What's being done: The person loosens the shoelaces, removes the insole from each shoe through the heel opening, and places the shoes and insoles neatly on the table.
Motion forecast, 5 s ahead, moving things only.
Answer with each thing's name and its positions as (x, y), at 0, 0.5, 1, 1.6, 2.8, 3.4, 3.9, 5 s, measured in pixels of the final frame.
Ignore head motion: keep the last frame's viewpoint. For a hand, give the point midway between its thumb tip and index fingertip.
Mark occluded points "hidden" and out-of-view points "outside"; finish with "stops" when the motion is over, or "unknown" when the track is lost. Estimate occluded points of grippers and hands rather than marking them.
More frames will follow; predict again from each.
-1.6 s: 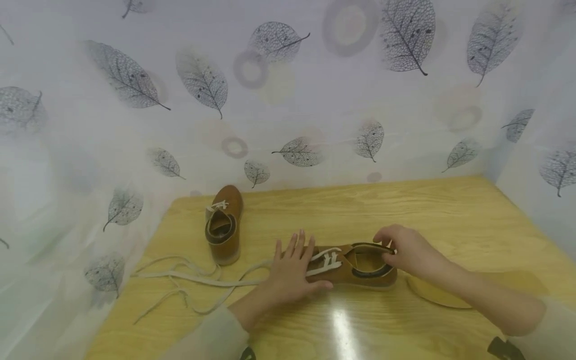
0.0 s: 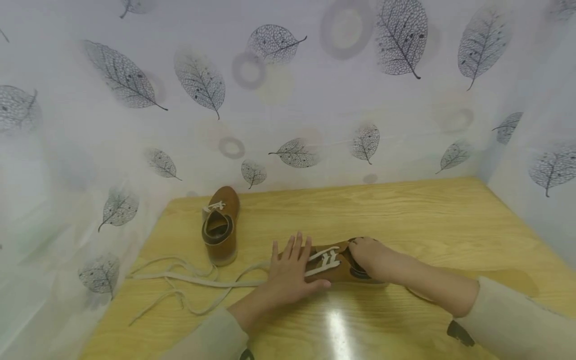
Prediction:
tan insole: hidden (360, 260) (365, 256) (366, 254) (374, 250) (372, 250) (376, 248) (382, 246)
right hand: (360, 262) (357, 256) (354, 245) (360, 244) (379, 241) (374, 256) (379, 261) (394, 253)

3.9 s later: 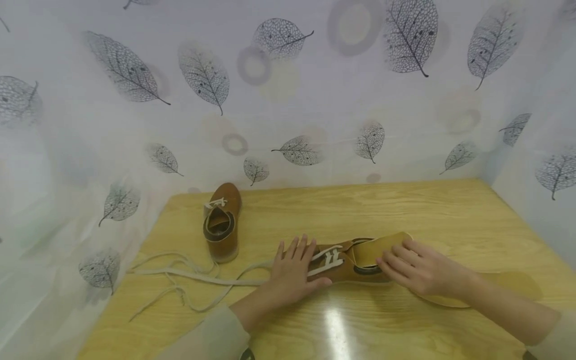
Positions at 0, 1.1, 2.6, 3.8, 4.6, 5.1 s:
tan insole: (381, 249) (387, 247) (394, 246) (398, 239) (408, 236) (407, 235)
right hand: (384, 262) (399, 254) (402, 252) (392, 253) (402, 246) (388, 253)

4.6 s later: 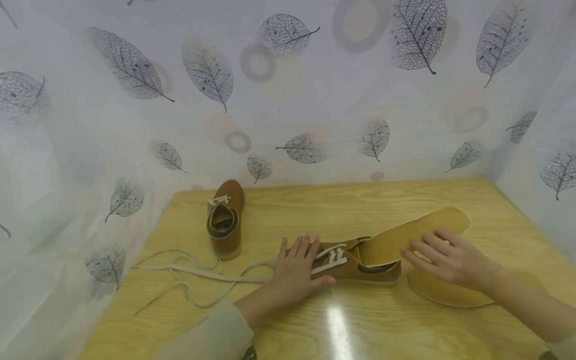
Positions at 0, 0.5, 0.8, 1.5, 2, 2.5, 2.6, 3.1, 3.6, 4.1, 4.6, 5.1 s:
tan insole: (414, 236) (417, 240) (422, 240) (424, 239) (453, 228) (472, 227) (473, 227) (463, 241) (456, 245) stops
right hand: (408, 246) (393, 253) (394, 253) (411, 246) (444, 234) (467, 233) (469, 234) (459, 250) (450, 251) (446, 256) (436, 248) (428, 252)

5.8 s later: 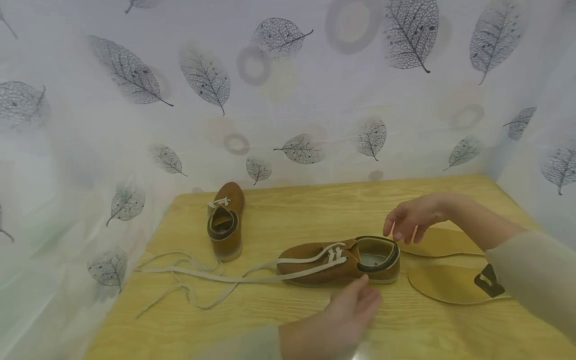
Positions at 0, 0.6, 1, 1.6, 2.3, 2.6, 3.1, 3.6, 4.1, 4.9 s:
brown lace-up shoe: (338, 261) (338, 261) (332, 262) (318, 262) (303, 259) (292, 252) (282, 240) (275, 228) (271, 219) (273, 216)
left hand: (371, 287) (374, 271) (356, 276) (340, 273) (308, 265) (296, 260) (276, 240) (262, 225) (256, 217) unknown
right hand: (391, 237) (369, 241) (363, 246) (348, 253) (328, 255) (316, 252) (301, 244) (286, 235) (279, 226) unknown

